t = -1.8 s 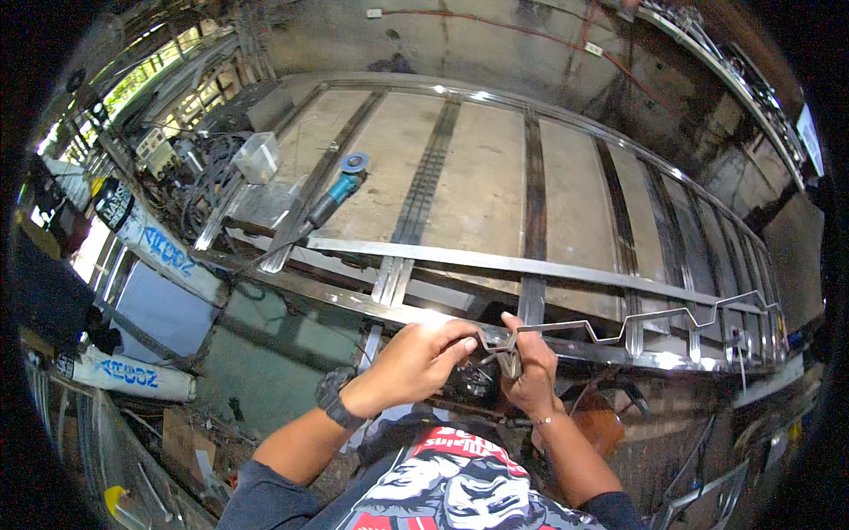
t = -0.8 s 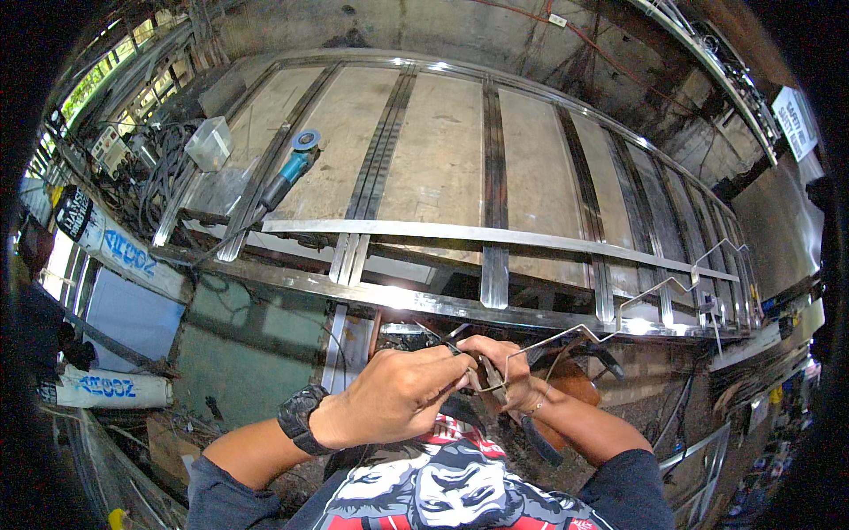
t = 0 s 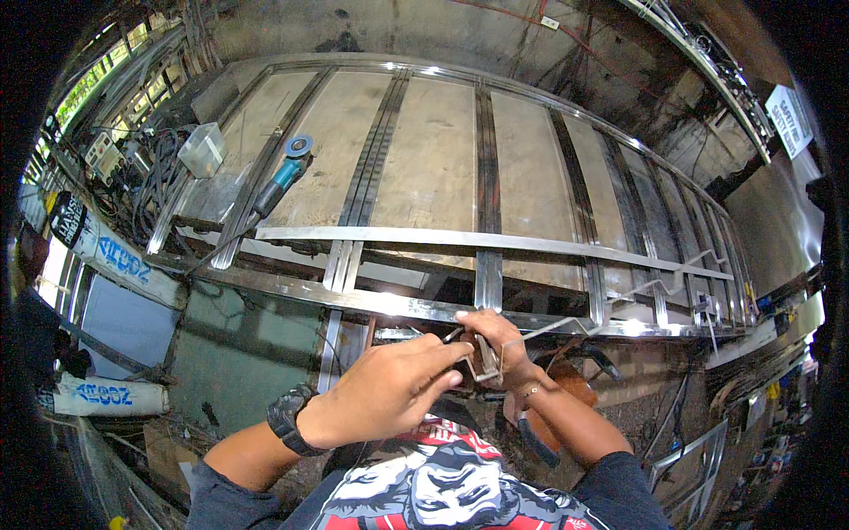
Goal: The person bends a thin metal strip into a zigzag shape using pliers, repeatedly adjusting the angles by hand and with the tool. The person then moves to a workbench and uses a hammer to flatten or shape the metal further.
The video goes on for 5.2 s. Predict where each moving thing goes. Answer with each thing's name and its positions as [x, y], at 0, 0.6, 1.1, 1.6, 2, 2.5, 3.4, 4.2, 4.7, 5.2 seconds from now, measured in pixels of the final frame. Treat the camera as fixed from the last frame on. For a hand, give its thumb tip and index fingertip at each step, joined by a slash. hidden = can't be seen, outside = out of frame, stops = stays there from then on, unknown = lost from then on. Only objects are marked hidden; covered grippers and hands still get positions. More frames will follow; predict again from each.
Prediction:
zigzag metal strip: [499, 371] [499, 377] [483, 342] [468, 336] [444, 315] [421, 332] [450, 328] [444, 314] [456, 323] [469, 335]
locking pliers: [484, 358] [484, 357] [472, 353] [467, 356] [467, 353] [465, 357] [474, 376] [472, 355] [465, 356] [474, 365]
left hand: [451, 381]/[471, 349] [453, 376]/[471, 352] [439, 353]/[449, 337] [432, 349]/[441, 334] [422, 334]/[432, 339] [413, 346]/[423, 352] [420, 340]/[430, 332] [413, 332]/[427, 336] [423, 339]/[433, 336] [429, 349]/[439, 345]
right hand: [457, 354]/[458, 318] [458, 340]/[466, 306] [447, 351]/[455, 310] [449, 365]/[460, 340] [452, 371]/[468, 357] [478, 383]/[490, 366] [462, 417]/[449, 389] [467, 377]/[458, 334] [480, 378]/[459, 331] [480, 375]/[462, 337]

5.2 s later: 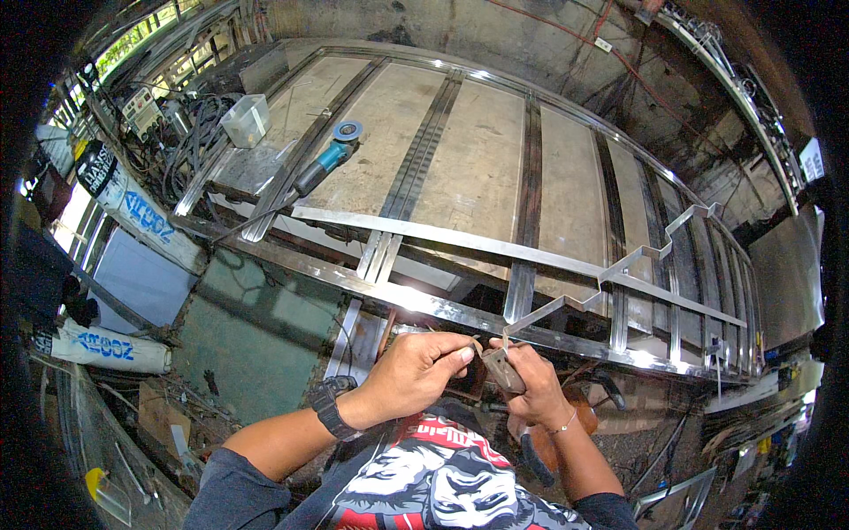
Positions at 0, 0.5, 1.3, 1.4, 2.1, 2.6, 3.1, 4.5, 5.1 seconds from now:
zigzag metal strip: [504, 344] [512, 369] [513, 395] [514, 396] [511, 385] [507, 377] [510, 387] [509, 391] [526, 387]
locking pliers: [501, 374] [503, 389] [501, 413] [503, 410] [500, 379] [504, 377] [502, 390] [501, 384] [512, 379]
left hand: [468, 353]/[476, 350] [476, 374]/[483, 367] [472, 402]/[486, 389] [477, 400]/[488, 388] [470, 387]/[483, 372] [473, 381]/[477, 373] [474, 387]/[484, 376] [468, 389]/[476, 370] [484, 387]/[510, 366]
right hand: [504, 385]/[495, 345] [493, 400]/[491, 371] [480, 416]/[478, 398] [480, 415]/[479, 390] [485, 368]/[495, 341] [491, 364]/[498, 340] [475, 384]/[486, 371] [477, 364]/[487, 356] [493, 369]/[504, 338]

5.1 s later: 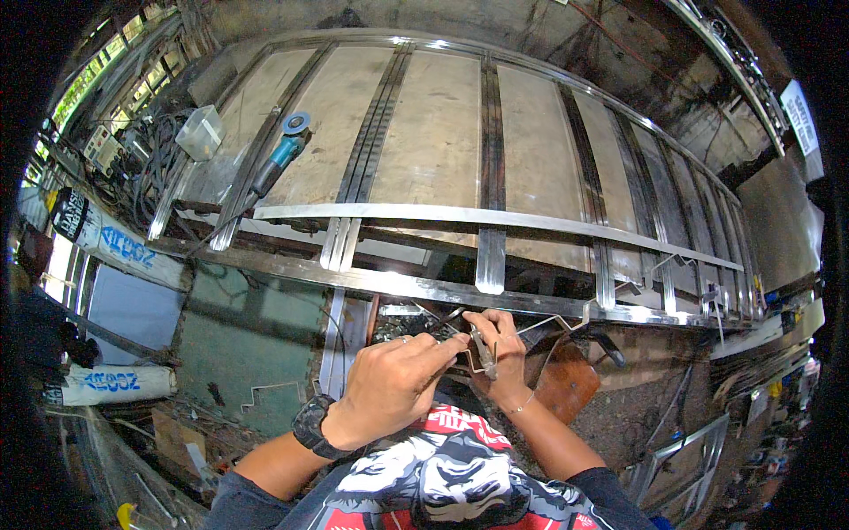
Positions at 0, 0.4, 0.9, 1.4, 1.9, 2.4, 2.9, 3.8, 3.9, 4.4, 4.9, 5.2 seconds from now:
zigzag metal strip: [494, 363] [516, 341] [562, 330] [557, 341] [559, 347] [547, 350] [522, 346] [408, 273] [403, 272] [419, 257] [447, 246] [466, 246]
locking pliers: [483, 354] [515, 353] [530, 367] [526, 376] [527, 370] [517, 372] [492, 357] [498, 347] [501, 349] [471, 347] [520, 330] [538, 324]
left hand: [440, 369]/[464, 346] [464, 356]/[484, 328] [510, 344]/[528, 315] [516, 356]/[530, 334] [518, 360]/[534, 339] [495, 370]/[526, 338] [474, 350]/[492, 329] [373, 303]/[378, 282] [369, 297]/[372, 280] [403, 301]/[406, 279] [437, 290]/[429, 253] [459, 292]/[451, 254]
right hand: [462, 345]/[467, 312] [490, 361]/[485, 331] [527, 390]/[495, 387] [519, 402]/[491, 391] [517, 395]/[498, 388] [504, 404]/[477, 374] [467, 385]/[453, 355] [475, 363]/[464, 339] [474, 366]/[465, 342] [455, 364]/[448, 345] [502, 348]/[487, 338] [519, 333]/[498, 334]

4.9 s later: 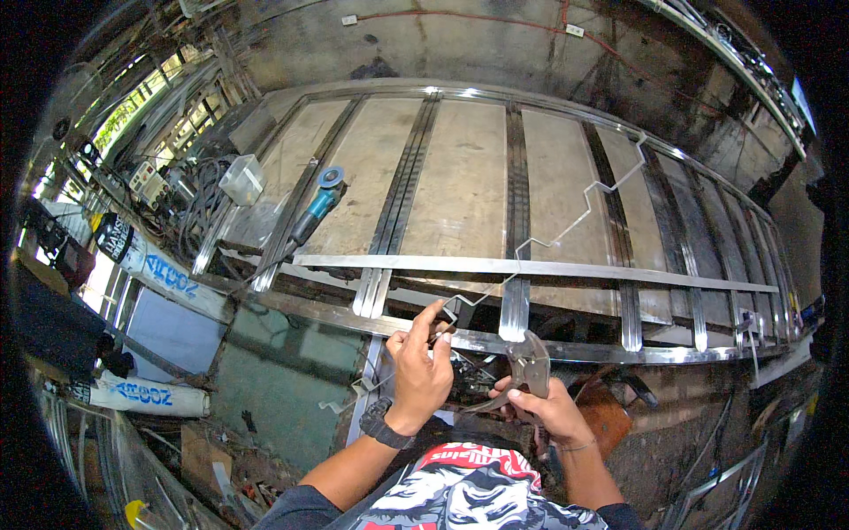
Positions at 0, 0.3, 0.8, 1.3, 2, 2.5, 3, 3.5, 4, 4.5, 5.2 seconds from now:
zigzag metal strip: [458, 298] [476, 297] [479, 311] [469, 343] [470, 379] [469, 389] [466, 421] [450, 433] [457, 428] [466, 401] [460, 402]
locking pliers: [528, 376] [543, 370] [509, 368] [480, 377] [482, 409] [484, 412] [473, 429] [453, 441] [465, 429] [469, 397] [461, 399]
left hand: [448, 338]/[441, 304] [468, 340]/[461, 305] [469, 349]/[458, 318] [446, 358]/[452, 339] [433, 378]/[444, 373] [434, 391]/[444, 381] [422, 405]/[427, 400] [401, 416]/[413, 400] [408, 405]/[419, 395] [414, 391]/[427, 377] [406, 391]/[418, 382]
right hand: [509, 393]/[497, 383] [522, 380]/[505, 380] [488, 381]/[482, 380] [457, 389]/[451, 385] [458, 424]/[460, 409] [459, 427]/[461, 408] [443, 441]/[445, 430] [422, 455]/[421, 446] [433, 444]/[428, 426] [447, 417]/[434, 385] [435, 414]/[425, 399]

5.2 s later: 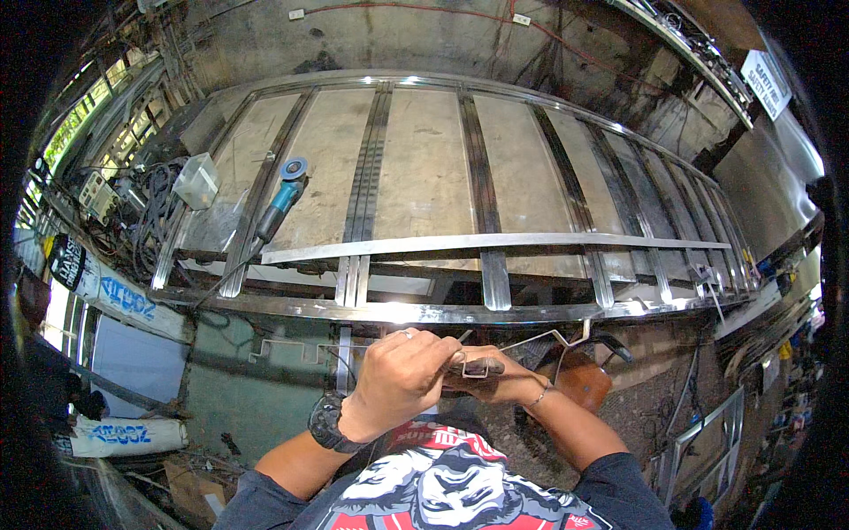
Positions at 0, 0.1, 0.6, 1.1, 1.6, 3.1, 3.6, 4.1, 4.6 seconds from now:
zigzag metal strip: [486, 367] [484, 369] [480, 368] [479, 365] [463, 357] [461, 344] [465, 350] [465, 349] [462, 356]
left hand: [438, 364]/[454, 351] [437, 365]/[453, 351] [433, 365]/[447, 350] [432, 366]/[450, 343] [458, 392]/[452, 348] [454, 377]/[449, 332] [453, 382]/[449, 368] stops
right hand: [453, 389]/[442, 375] [451, 390]/[442, 375] [444, 389]/[435, 375] [460, 384]/[442, 356] [459, 380]/[448, 357] [472, 376]/[466, 338] [476, 375]/[468, 333] [477, 375]/[466, 336] [454, 375]/[459, 334]

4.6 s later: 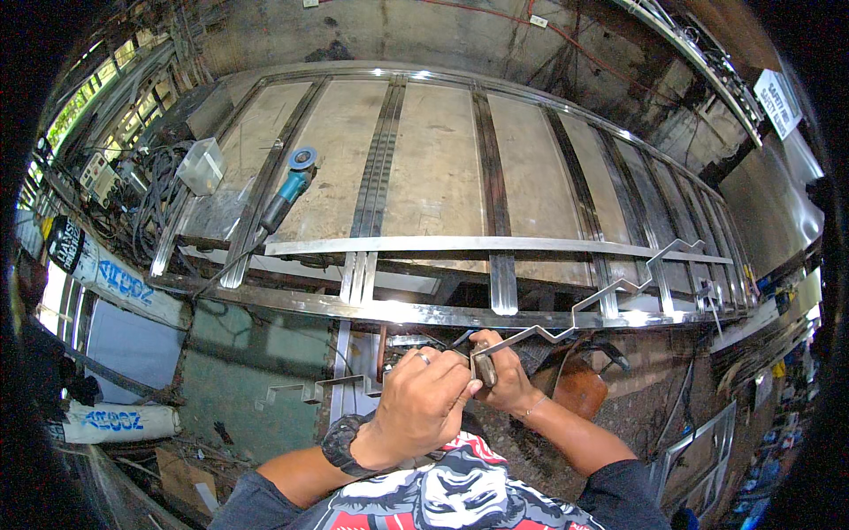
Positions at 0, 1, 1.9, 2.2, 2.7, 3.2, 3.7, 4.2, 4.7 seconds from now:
zigzag metal strip: [474, 362] [482, 380] [490, 386] [486, 380] [460, 355] [449, 340] [447, 337] [445, 339] [456, 349]
locking pliers: [484, 367] [491, 354] [500, 358] [492, 356] [488, 363] [511, 368] [508, 360] [506, 360] [502, 366]
left hand: [471, 387]/[464, 382] [459, 403]/[441, 346] [476, 400]/[449, 378] [470, 394]/[447, 372] [441, 378]/[425, 351] [434, 361]/[416, 344] [435, 359]/[414, 341] [430, 356]/[412, 349] [440, 365]/[426, 340]
right hand: [461, 380]/[470, 338] [469, 341]/[482, 328] [482, 339]/[495, 330] [475, 340]/[486, 325] [467, 369]/[472, 345] [484, 389]/[484, 367] [482, 389]/[479, 368] [483, 386]/[482, 365] [485, 385]/[493, 358]

